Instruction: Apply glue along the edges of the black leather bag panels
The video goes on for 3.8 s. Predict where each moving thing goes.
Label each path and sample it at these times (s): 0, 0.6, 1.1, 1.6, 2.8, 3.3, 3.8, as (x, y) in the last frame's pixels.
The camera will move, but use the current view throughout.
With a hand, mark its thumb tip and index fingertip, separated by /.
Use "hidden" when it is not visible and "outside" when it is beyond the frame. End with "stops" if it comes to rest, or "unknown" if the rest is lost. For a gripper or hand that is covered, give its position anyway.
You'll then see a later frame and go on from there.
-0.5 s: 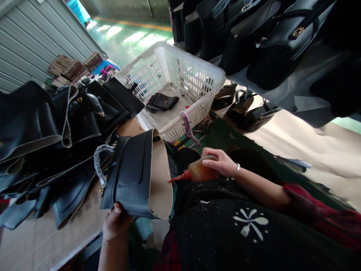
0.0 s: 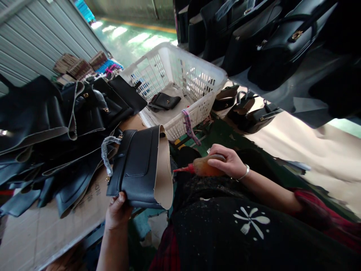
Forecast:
black leather handbag with wrapped handle: (139, 167) (140, 167) (141, 167) hidden (151, 153) (152, 150) (115, 152)
glue bottle with red nozzle: (205, 167) (205, 182) (205, 181) (203, 180) (191, 168) (193, 168) (216, 167)
right hand: (207, 162)/(209, 162) (206, 176)/(207, 176) (206, 176)/(208, 173) (208, 161)/(195, 167) (196, 152)/(184, 157) (196, 151)/(185, 155) (223, 147)/(207, 154)

